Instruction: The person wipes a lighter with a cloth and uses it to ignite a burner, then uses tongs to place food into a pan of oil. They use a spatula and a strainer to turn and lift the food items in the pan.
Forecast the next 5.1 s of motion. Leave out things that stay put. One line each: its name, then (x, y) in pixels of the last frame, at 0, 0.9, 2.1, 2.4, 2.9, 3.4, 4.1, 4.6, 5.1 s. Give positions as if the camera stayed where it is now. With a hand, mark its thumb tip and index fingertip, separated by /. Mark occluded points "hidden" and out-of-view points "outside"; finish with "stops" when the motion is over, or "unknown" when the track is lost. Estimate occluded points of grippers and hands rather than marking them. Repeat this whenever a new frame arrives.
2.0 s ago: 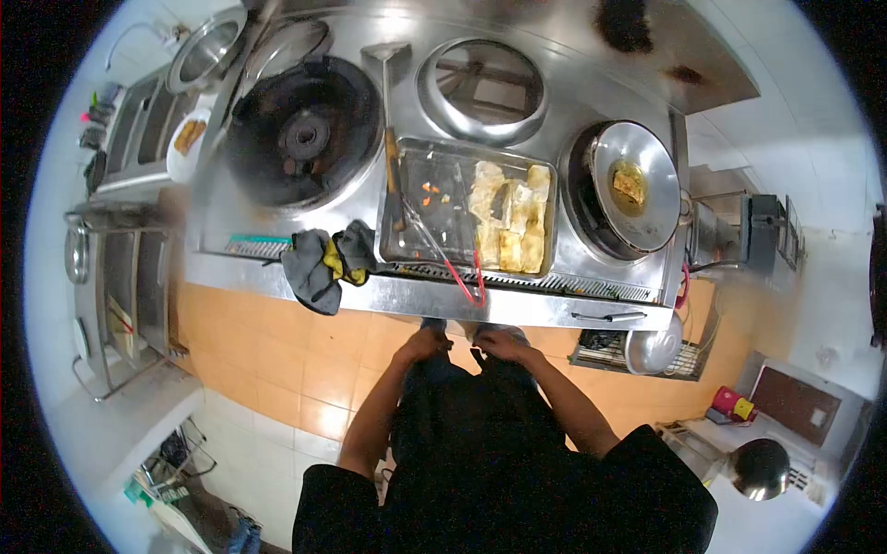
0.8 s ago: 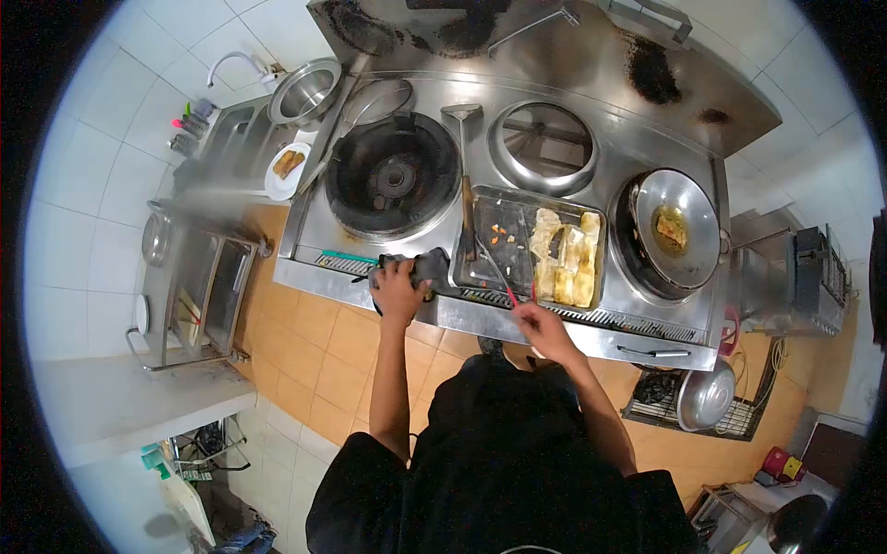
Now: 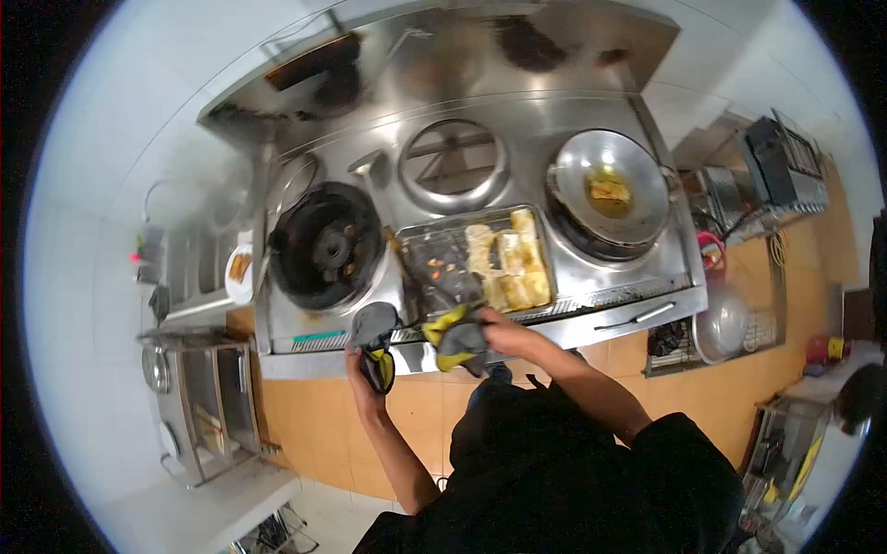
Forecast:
steel wok with frying food: (611, 187) (608, 190) (569, 180) (423, 210) (307, 251) (316, 245) stops
gray and yellow cloth: (374, 341) (537, 195) (472, 193) (330, 234) (261, 270) (277, 259) (248, 267) (349, 348) (350, 342)
gray and yellow cloth: (459, 339) (675, 186) (659, 152) (540, 163) (378, 214) (377, 219) (391, 220) (358, 327) (361, 326)
left hand: (357, 346)/(360, 332) (534, 183)/(532, 169) (471, 176)/(457, 178) (317, 221)/(316, 219) (246, 261)/(246, 259) (263, 250)/(255, 252) (236, 271)/(227, 269) (336, 354)/(327, 339) (338, 355)/(330, 335)
right hand: (468, 333)/(452, 320) (673, 185)/(672, 179) (653, 157)/(658, 150) (534, 166)/(540, 160) (375, 213)/(381, 200) (376, 213)/(383, 200) (390, 217)/(401, 206) (367, 330)/(356, 309) (366, 344)/(357, 317)

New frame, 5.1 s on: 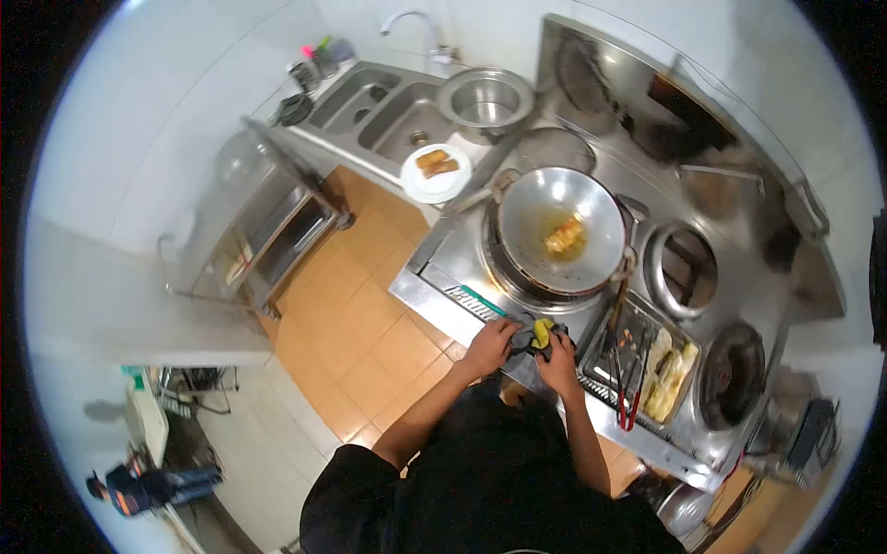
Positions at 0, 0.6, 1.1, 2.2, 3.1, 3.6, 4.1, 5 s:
gray and yellow cloth: (520, 337) (507, 338) (475, 306) (471, 253) (457, 263) (457, 263) (457, 263) (460, 252)
gray and yellow cloth: (549, 337) (532, 328) (531, 332) (514, 339) (534, 341) (530, 334) (535, 328) (542, 339)
left hand: (509, 344)/(521, 323) (496, 345)/(505, 319) (472, 279)/(475, 278) (465, 259)/(470, 247) (469, 308)/(479, 300) (469, 302)/(476, 294) (464, 294)/(469, 288) (445, 263)/(446, 250)
right hand: (538, 353)/(550, 325) (526, 347)/(529, 318) (519, 329)/(525, 314) (506, 328)/(509, 315) (530, 329)/(537, 320) (526, 325)/(529, 320) (492, 309)/(493, 304) (484, 309)/(491, 304)

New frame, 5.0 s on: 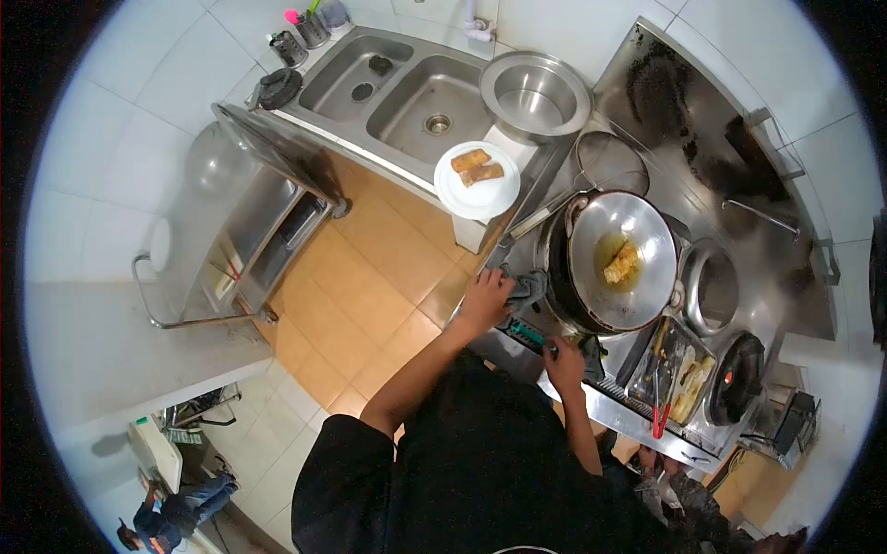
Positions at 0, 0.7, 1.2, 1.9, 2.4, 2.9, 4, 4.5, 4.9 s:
gray and yellow cloth: (524, 289) (457, 289) (416, 337) (390, 268) (382, 267) (379, 277) (377, 280) (390, 283) (412, 257)
green peeler: (527, 331) (541, 340) (506, 314) (480, 276) (467, 272) (458, 267) (408, 245) (417, 241) (406, 237)
left hand: (508, 301)/(508, 287) (430, 265)/(444, 255) (399, 310)/(389, 306) (379, 236)/(376, 234) (371, 235)/(370, 234) (368, 246)/(365, 245) (366, 253)/(365, 252) (372, 256)/(376, 255) (381, 242)/(400, 232)
right hand: (546, 346)/(551, 339) (554, 348)/(559, 338) (498, 345)/(523, 309) (482, 335)/(516, 304) (471, 327)/(510, 294) (475, 323)/(509, 282) (461, 278)/(464, 279) (461, 267)/(453, 264) (450, 265)/(446, 262)

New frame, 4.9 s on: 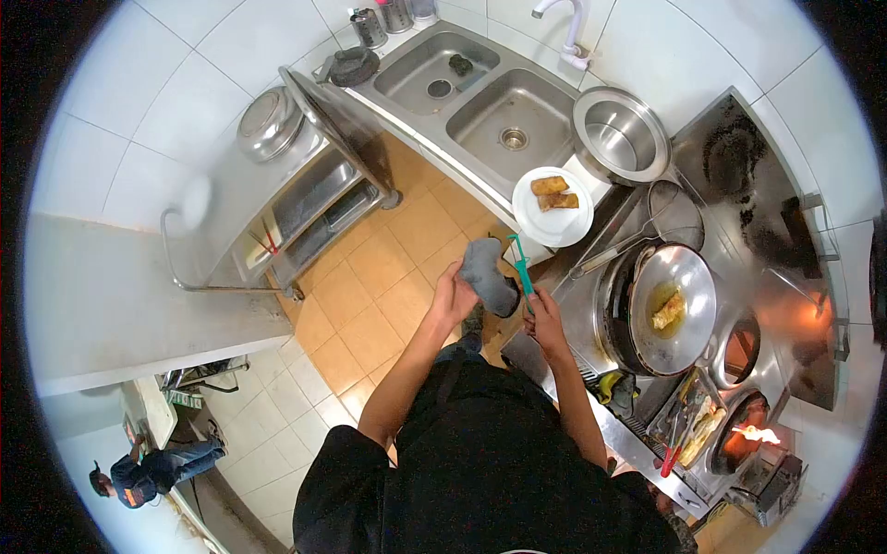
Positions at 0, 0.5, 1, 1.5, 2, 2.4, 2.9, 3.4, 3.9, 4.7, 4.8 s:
gray and yellow cloth: (489, 274) (495, 280) (499, 277) (505, 279) (496, 279) (495, 276) (495, 277) (500, 278) (501, 278) (531, 280) (537, 281)
green peeler: (521, 266) (509, 265) (511, 263) (513, 263) (509, 264) (524, 272) (517, 273) (514, 273) (516, 271) (555, 274) (565, 273)
left hand: (461, 254)/(482, 247) (486, 258)/(505, 266) (497, 265)/(508, 265) (502, 274)/(510, 268) (498, 271)/(504, 268) (496, 268)/(501, 263) (494, 272)/(498, 263) (500, 271)/(504, 262) (499, 270)/(504, 260) (522, 281)/(536, 279) (524, 284)/(541, 281)
right hand: (528, 291)/(522, 286) (513, 293)/(512, 281) (507, 289)/(506, 279) (511, 292)/(516, 278) (505, 293)/(509, 277) (513, 291)/(513, 278) (514, 289)/(514, 285) (520, 288)/(519, 280) (522, 285)/(517, 285) (531, 290)/(542, 281) (547, 284)/(550, 279)

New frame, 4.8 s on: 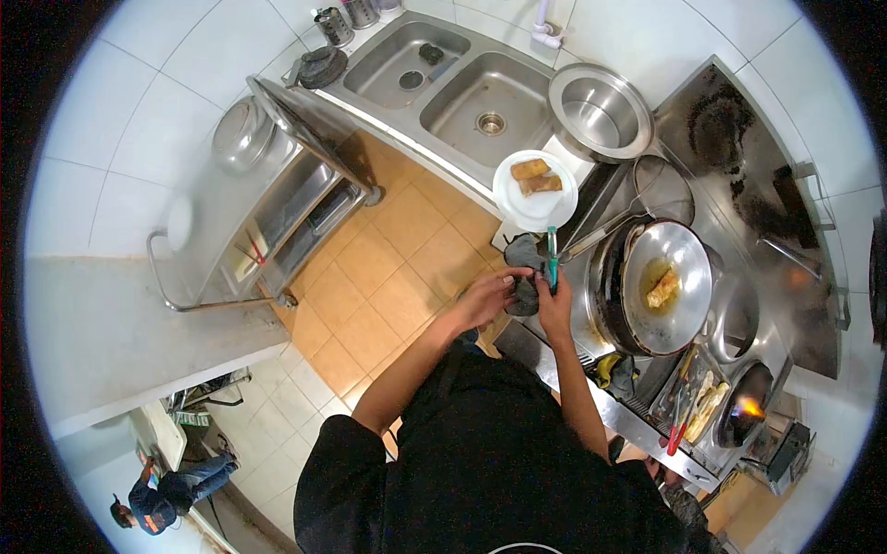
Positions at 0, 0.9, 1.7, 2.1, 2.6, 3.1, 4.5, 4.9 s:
gray and yellow cloth: (523, 270) (533, 291) (532, 291) (521, 305) (502, 291) (502, 283) (471, 251) (462, 227)
green peeler: (552, 259) (561, 285) (552, 277) (553, 271) (530, 264) (539, 264) (559, 238) (506, 224)
left hand: (509, 275)/(527, 271) (517, 212)/(515, 211) (528, 257)/(530, 251) (509, 272)/(518, 280) (500, 263)/(503, 259) (495, 265)/(508, 262) (447, 219)/(475, 216) (461, 215)/(469, 210)
right hand: (534, 272)/(537, 267) (548, 301)/(554, 298) (541, 292)/(539, 291) (542, 286)/(537, 285) (531, 275)/(529, 270) (532, 275)/(528, 275) (546, 253)/(540, 253) (513, 236)/(505, 231)

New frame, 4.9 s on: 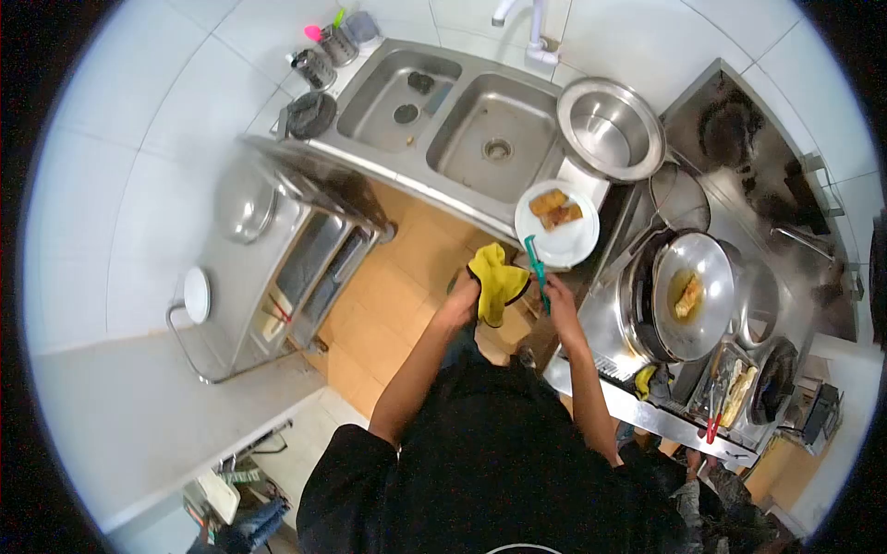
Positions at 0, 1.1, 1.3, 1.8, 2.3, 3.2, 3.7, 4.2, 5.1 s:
gray and yellow cloth: (496, 281) (484, 197) (478, 199) (473, 191) (461, 160) (482, 152) (497, 150) (476, 155) (477, 160)
green peeler: (536, 267) (476, 162) (481, 175) (477, 159) (472, 161) (498, 157) (510, 154) (493, 160) (494, 160)
left hand: (493, 269)/(499, 260) (477, 184)/(486, 179) (471, 186)/(481, 178) (471, 177)/(477, 164) (454, 152)/(455, 143) (475, 144)/(479, 131) (493, 141)/(496, 130) (471, 145)/(471, 133) (476, 151)/(474, 137)
right hand: (546, 279)/(536, 274) (490, 196)/(491, 178) (490, 201)/(487, 180) (491, 183)/(488, 167) (485, 176)/(477, 176) (508, 176)/(500, 177) (520, 174)/(513, 174) (500, 182)/(498, 177) (499, 179)/(503, 168)

